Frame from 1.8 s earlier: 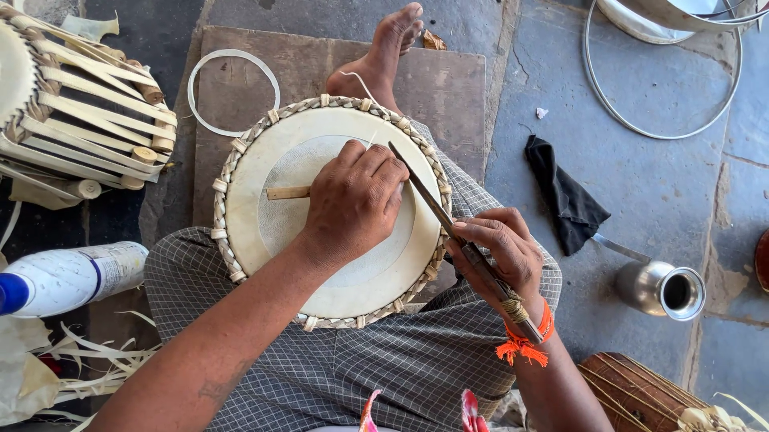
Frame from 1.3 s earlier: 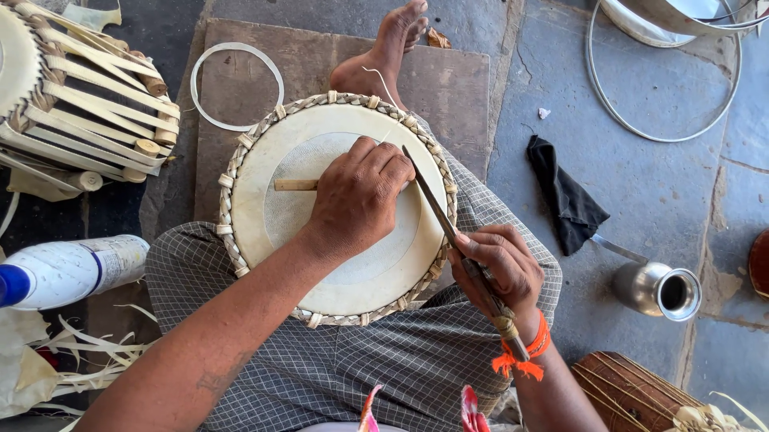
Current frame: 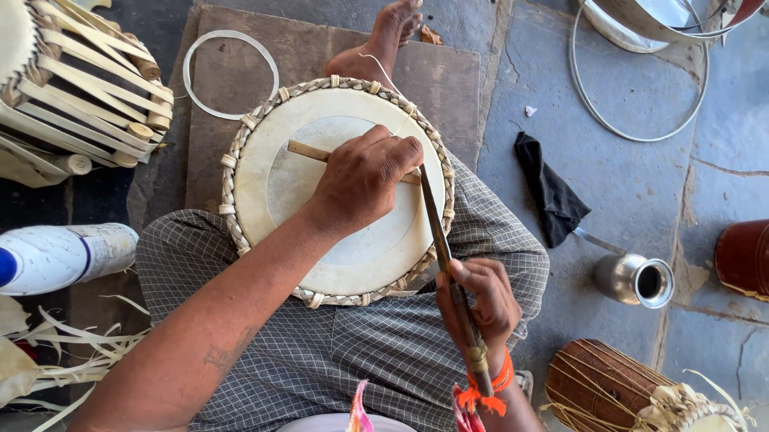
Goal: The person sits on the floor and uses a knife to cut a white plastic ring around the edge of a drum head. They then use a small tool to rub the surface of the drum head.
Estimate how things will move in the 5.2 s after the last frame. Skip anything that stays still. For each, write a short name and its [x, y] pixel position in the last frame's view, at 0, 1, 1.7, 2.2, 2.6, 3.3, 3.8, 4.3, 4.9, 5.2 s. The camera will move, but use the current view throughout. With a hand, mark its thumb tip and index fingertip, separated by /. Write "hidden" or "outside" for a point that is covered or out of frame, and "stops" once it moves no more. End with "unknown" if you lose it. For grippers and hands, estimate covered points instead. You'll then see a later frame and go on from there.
drum with cream head and braided rim: [338, 191] [338, 191] [343, 207] [337, 204] stops
long knife with twine-wrapped handle: [453, 278] [502, 286] [479, 183] [475, 193] [489, 207] [465, 215] [464, 223] [460, 241] [452, 258] [448, 268]
flat wooden stick: [353, 163] outside [194, 149] [321, 192] [332, 187] [336, 188] [337, 191] [338, 186] [339, 182] [341, 180]
left hand: [407, 159]/[409, 157] outside/[269, 2] [234, 116]/[224, 106] [366, 185]/[373, 180] [376, 171]/[383, 151] [383, 171]/[387, 147] [387, 173]/[391, 154] [390, 175]/[394, 160] [394, 177]/[397, 165] [396, 182]/[402, 169]
right hand: [439, 270]/[452, 266] [496, 289]/[512, 276] [484, 189]/[484, 174] [481, 197]/[481, 183] [475, 209]/[489, 186] [447, 214]/[452, 187] [448, 220]/[451, 196] [446, 235]/[452, 217] [438, 254]/[446, 236] [434, 264]/[443, 245]

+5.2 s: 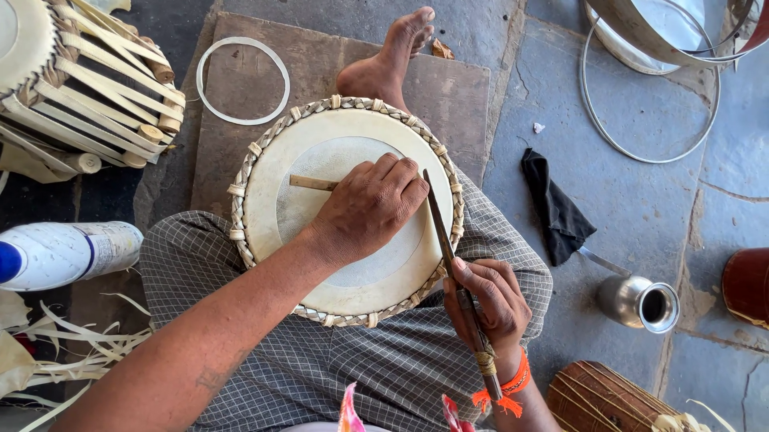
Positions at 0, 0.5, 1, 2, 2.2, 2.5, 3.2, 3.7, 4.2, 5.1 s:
long knife with twine-wrapped handle: [459, 284] [447, 299] [435, 316] [479, 184] [484, 188] [488, 191] [509, 219] [469, 237] [463, 240] [452, 271]
flat wooden stick: [354, 190] [355, 186] [360, 179] [344, 177] [362, 173] [359, 172] [352, 168] [346, 168] [346, 171] [351, 173]
left hand: [410, 194]/[416, 181] [411, 200]/[419, 188] [402, 197]/[418, 191] [401, 150]/[401, 148] [403, 141]/[387, 144] [422, 152]/[402, 160] [396, 172]/[403, 131] [411, 181]/[416, 166] [413, 185]/[414, 166] [411, 191]/[415, 167]
right hand: [444, 279]/[455, 261] [433, 294]/[446, 278] [424, 304]/[442, 292] [484, 193]/[482, 174] [490, 198]/[488, 178] [493, 202]/[491, 183] [501, 228]/[512, 208] [454, 236]/[468, 213] [444, 235]/[455, 216] [440, 264]/[450, 249]

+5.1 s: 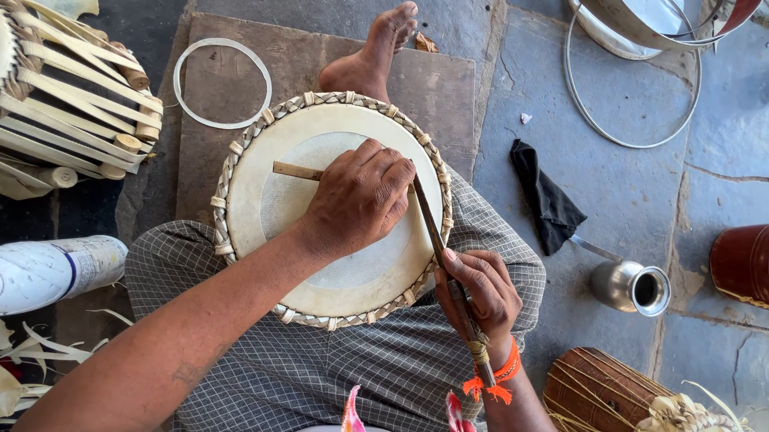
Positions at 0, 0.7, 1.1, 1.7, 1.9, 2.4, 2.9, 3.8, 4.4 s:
long knife with twine-wrapped handle: [449, 274] [438, 299] [454, 316] [474, 172] [475, 174] [484, 235] [468, 231] [461, 268] [455, 295]
left hand: [403, 193]/[406, 169] [405, 191]/[404, 177] [376, 187]/[379, 180] [287, 193]/[243, 147] [354, 191]/[362, 131] [391, 172]/[394, 155] [394, 174]/[394, 160] [397, 172]/[395, 163] [398, 173]/[394, 169]
right hand: [436, 267]/[446, 251] [424, 290]/[436, 277] [441, 308]/[456, 294] [470, 177]/[470, 159] [471, 179]/[471, 161] [465, 234]/[478, 215] [446, 229]/[455, 209] [446, 261]/[455, 246] [436, 291]/[449, 272]

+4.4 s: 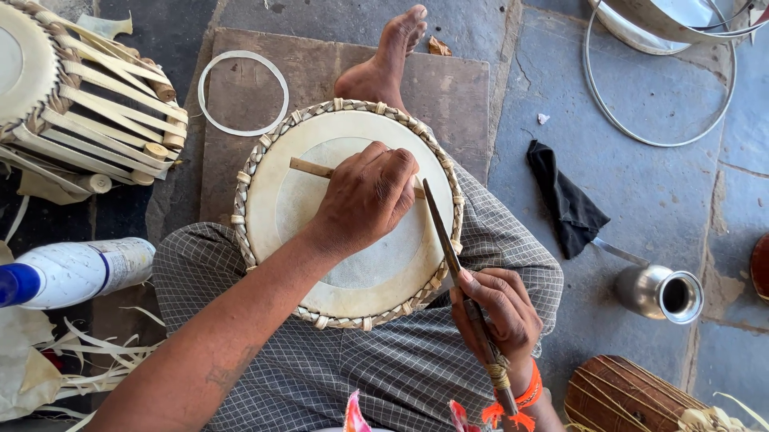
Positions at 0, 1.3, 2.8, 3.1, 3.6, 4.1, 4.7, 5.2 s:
long knife with twine-wrapped handle: [467, 296] [492, 200] [473, 253] [472, 265] [465, 285] [451, 317] [470, 198] [472, 170]
flat wooden stick: [354, 179] [341, 191] [349, 184] [351, 182] [355, 179] [360, 179] [341, 180] [341, 180]
left hand: [411, 175]/[407, 171] [376, 187]/[387, 122] [403, 180]/[404, 165] [403, 182]/[405, 166] [408, 183]/[408, 174] [408, 187]/[407, 175] [266, 144]/[271, 127] outside
right hand: [449, 292]/[462, 273] [482, 206]/[493, 189] [457, 250]/[464, 232] [455, 259]/[462, 243] [447, 281]/[457, 263] [437, 309]/[448, 298] [468, 204]/[469, 192] [467, 176]/[473, 165]

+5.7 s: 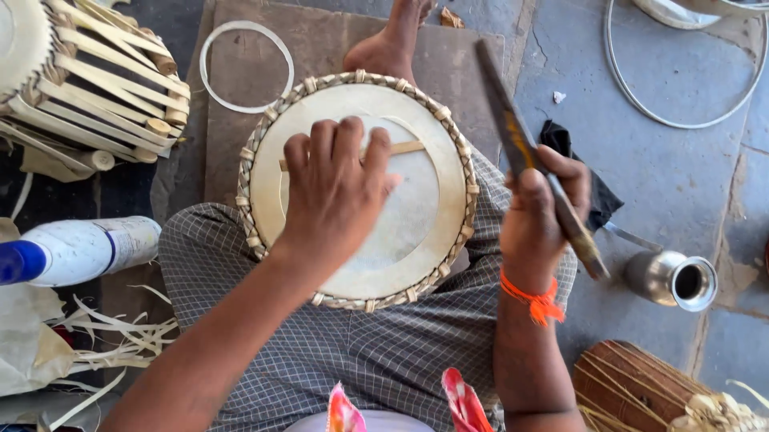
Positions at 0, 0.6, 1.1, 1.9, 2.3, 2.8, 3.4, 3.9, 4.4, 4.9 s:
long knife with twine-wrapped handle: [535, 166] [510, 211] [497, 210] [498, 222] [510, 210] [507, 197] [508, 215] [497, 248] [500, 236] [491, 266]
flat wooden stick: [353, 155] [353, 170] [354, 171] [358, 168] [357, 166] [356, 167] [359, 165] [368, 161] stops
left hand: [395, 181]/[386, 149] [420, 158]/[423, 137] [422, 157]/[423, 142] [423, 159]/[424, 144] [424, 157]/[424, 143] [424, 157]/[425, 139] [426, 157]/[424, 145] [431, 154]/[429, 143] [432, 155]/[429, 152] [431, 154]/[429, 153]
right hand: [532, 178]/[542, 160] [489, 209]/[505, 190] [478, 207]/[488, 189] [480, 224]/[489, 203] [489, 213]/[502, 192] [485, 202]/[495, 179] [488, 216]/[498, 195] [482, 243]/[494, 227] [483, 233]/[494, 219] [475, 260]/[487, 250]

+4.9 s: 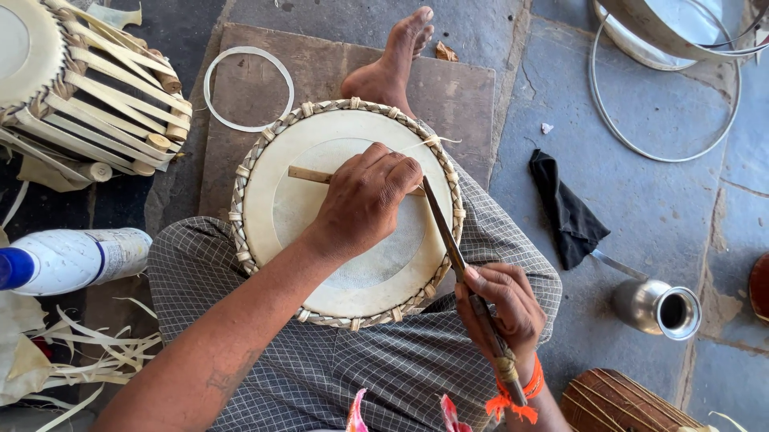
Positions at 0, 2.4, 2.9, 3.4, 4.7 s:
drum with cream head and braided rim: [346, 214] [346, 214] [346, 214] [346, 214] [361, 199]
long knife with twine-wrapped handle: [470, 289] [510, 271] [513, 279] [519, 376] [555, 290]
thin white trimmed strip: [430, 142] hidden [134, 62] stops
right hand: [455, 283]/[466, 273] [502, 270]/[515, 259] [508, 276]/[515, 267] [506, 376]/[521, 357] [553, 312]/[592, 277]

